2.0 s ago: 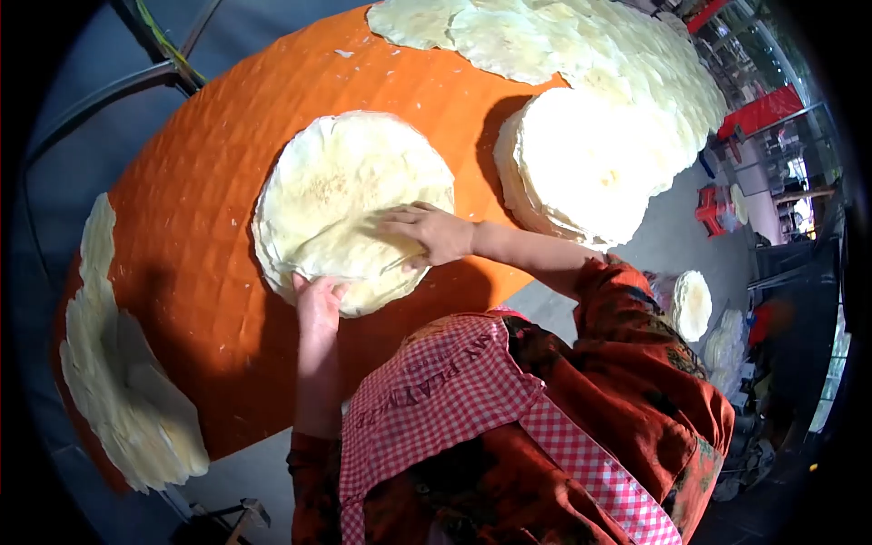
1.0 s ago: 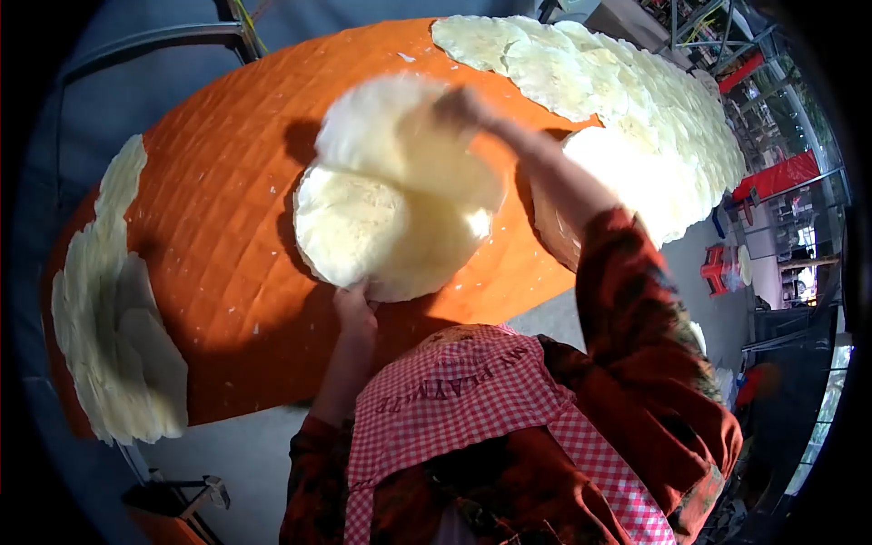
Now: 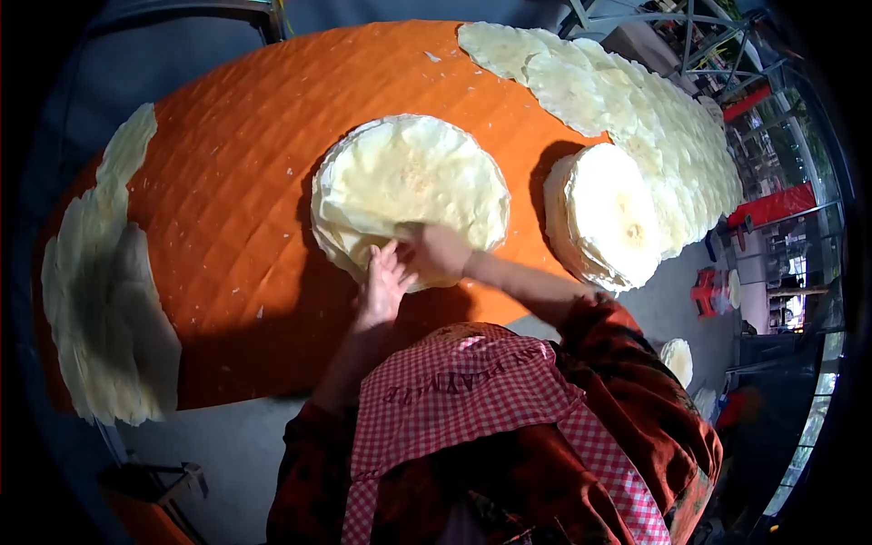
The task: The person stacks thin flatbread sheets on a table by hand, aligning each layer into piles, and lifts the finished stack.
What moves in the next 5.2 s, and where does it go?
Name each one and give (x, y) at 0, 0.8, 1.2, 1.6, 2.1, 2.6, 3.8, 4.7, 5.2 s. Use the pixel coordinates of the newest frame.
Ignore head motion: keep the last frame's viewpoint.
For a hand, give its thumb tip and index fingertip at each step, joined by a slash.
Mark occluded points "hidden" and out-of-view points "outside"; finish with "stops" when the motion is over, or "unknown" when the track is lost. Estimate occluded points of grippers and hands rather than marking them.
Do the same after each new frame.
stack of round flatbread sheets: (410, 188) (417, 170) (427, 169) (420, 188) (412, 168) (419, 156) (430, 167) (417, 199) (418, 189)
left hand: (373, 247)/(389, 240) (349, 250)/(335, 233) (383, 256)/(378, 260) (377, 254)/(385, 252) (402, 256)/(390, 243) (350, 239)/(334, 228) (349, 226)/(360, 224) (381, 277)/(376, 273) (381, 273)/(383, 271)
right hand: (413, 255)/(398, 228) (445, 232)/(434, 218) (463, 216)/(442, 199) (440, 264)/(426, 238) (454, 206)/(446, 198) (445, 214)/(427, 205) (458, 168)/(460, 162) (422, 267)/(416, 254) (431, 237)/(423, 226)

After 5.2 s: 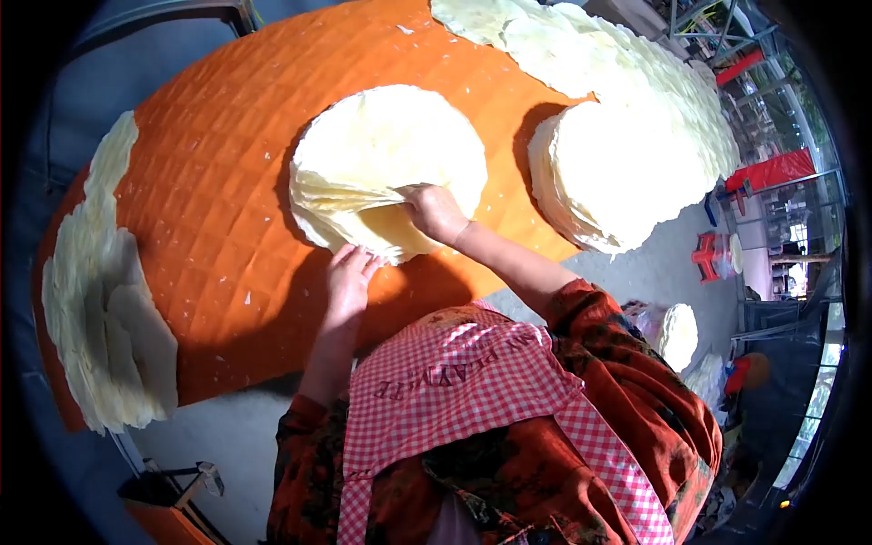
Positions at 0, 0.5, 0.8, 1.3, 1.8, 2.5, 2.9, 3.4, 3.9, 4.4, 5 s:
stack of round flatbread sheets: (390, 157) (387, 159) (384, 160) (406, 45) (372, 118) (380, 160) (373, 115) (396, 184) (395, 181) (393, 82) (406, 181)
left hand: (360, 246)/(362, 244) (369, 247)/(353, 236) (370, 239)/(357, 233) (368, 241)/(359, 234) (368, 240)/(360, 234) (369, 237)/(363, 228) (299, 219)/(344, 202) (349, 249)/(355, 236) (350, 241)/(346, 228) (234, 190)/(242, 184) (339, 213)/(349, 209)
right hand: (408, 204)/(398, 194) (401, 219)/(388, 204) (382, 253)/(382, 204) (446, 4)/outside (412, 90)/(403, 92) (396, 255)/(385, 221) (421, 133)/(404, 129) (475, 152)/(488, 133) (487, 226)/(478, 174) (462, 42)/(461, 39) (476, 157)/(479, 165)

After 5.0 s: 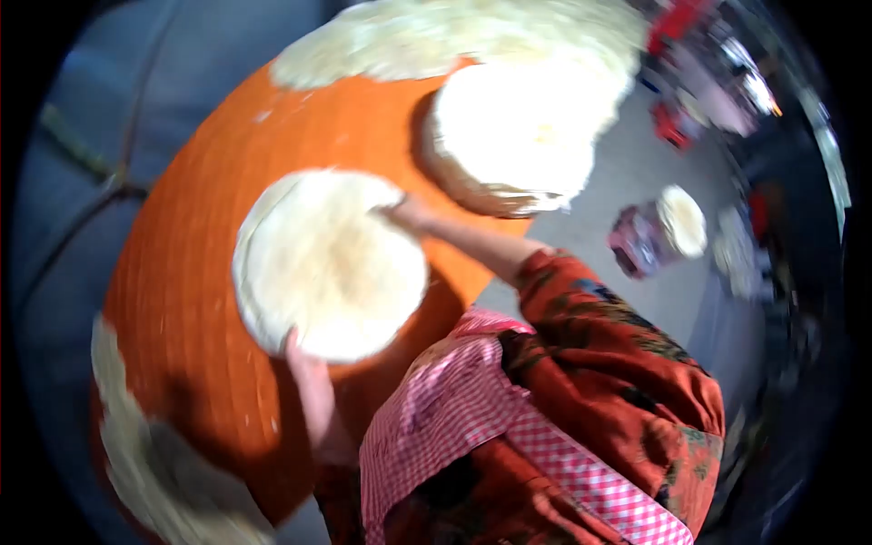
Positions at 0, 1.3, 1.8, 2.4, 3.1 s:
stack of round flatbread sheets: (331, 266) (533, 132) (518, 133) (501, 139) (501, 139)
left hand: (294, 327)/(303, 314) (489, 157)/(469, 147) (480, 156)/(453, 155) (333, 353)/(322, 354) (314, 336)/(302, 333)
right hand: (373, 209)/(385, 209) (583, 130)/(580, 123) (579, 116)/(564, 126) (384, 295)/(364, 275) (318, 272)/(315, 267)

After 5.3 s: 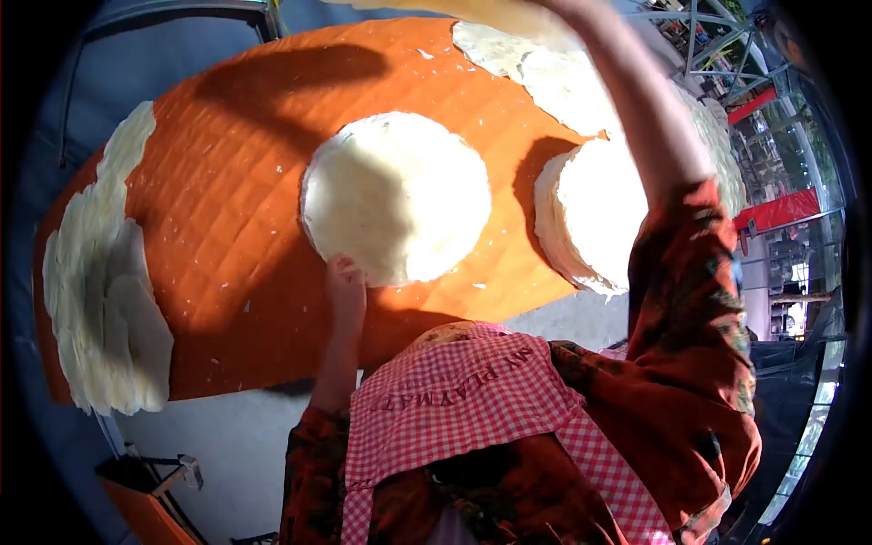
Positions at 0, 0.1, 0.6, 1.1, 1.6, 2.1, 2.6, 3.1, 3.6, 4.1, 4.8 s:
left hand: (349, 269)/(333, 261) (344, 271)/(328, 267) (347, 266)/(347, 268) (330, 269)/(327, 264) (375, 271)/(372, 270) (381, 261)/(390, 258) (393, 264)/(379, 251) (353, 256)/(348, 258) (354, 255)/(357, 249) (343, 257)/(333, 248) (360, 246)/(361, 239)
right hand: outside (429, 88)/(421, 78) (394, 251)/(388, 238) (417, 131)/(404, 127) (426, 234)/(415, 224) (422, 253)/(413, 232) (439, 117)/(435, 115) (404, 232)/(391, 218) (397, 220)/(398, 202) (411, 232)/(393, 220) (394, 257)/(385, 229)

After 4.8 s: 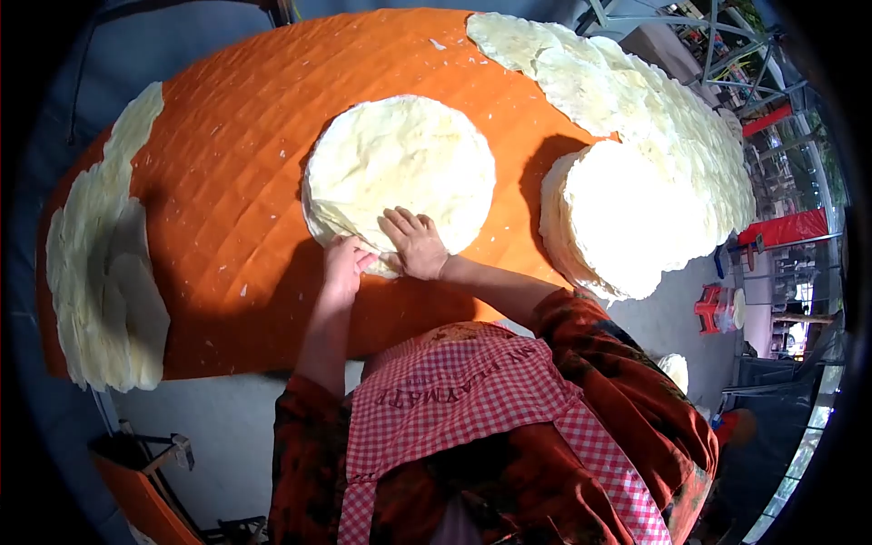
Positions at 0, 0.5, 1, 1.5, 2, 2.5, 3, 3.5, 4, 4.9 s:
stack of round flatbread sheets: (399, 181) (393, 178) (399, 179) (399, 183) (385, 81) (392, 175) (381, 149) (394, 179) (395, 180) (384, 225)
left hand: (358, 235)/(359, 228) (337, 245)/(329, 236) (373, 269)/(364, 267) (371, 263)/(366, 257) (376, 254)/(370, 245) (370, 269)/(362, 265) (372, 259)/(364, 245) (350, 259)/(347, 253) (285, 250)/(328, 232) (335, 279)/(322, 265)
right hand: (392, 249)/(384, 219) (427, 102)/(413, 99) (413, 225)/(403, 214) (405, 247)/(396, 219) (425, 86)/(421, 83) (407, 226)/(398, 215) (407, 149)/(408, 140) (399, 255)/(387, 229) (398, 245)/(398, 240) (463, 196)/(481, 184)

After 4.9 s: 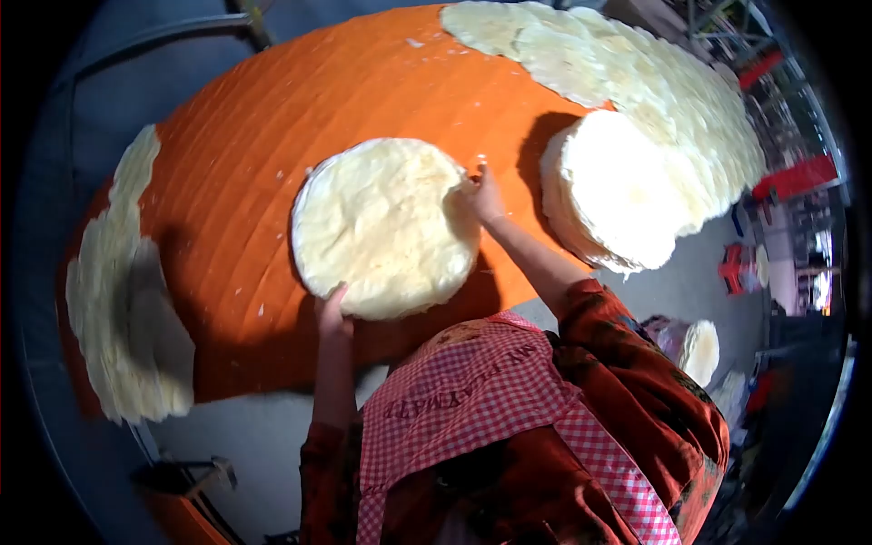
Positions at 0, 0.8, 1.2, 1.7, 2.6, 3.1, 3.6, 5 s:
stack of round flatbread sheets: (386, 228) (376, 232) (370, 231) (317, 233) (403, 231) (666, 165) (597, 175) (602, 189)
left hand: (345, 287)/(332, 275) (340, 290)/(345, 277) (335, 288)/(339, 280) (219, 273)/(248, 255) (343, 284)/(331, 263) (593, 116)/(573, 89) (518, 144)/(510, 134) (552, 132)/(530, 142)
right hand: (459, 188)/(476, 173) (443, 196)/(446, 203) (450, 245)/(449, 202) (413, 206)/(394, 187) (450, 195)/(451, 170) (722, 167)/(720, 156) (649, 203)/(657, 193) (658, 218)/(637, 230)

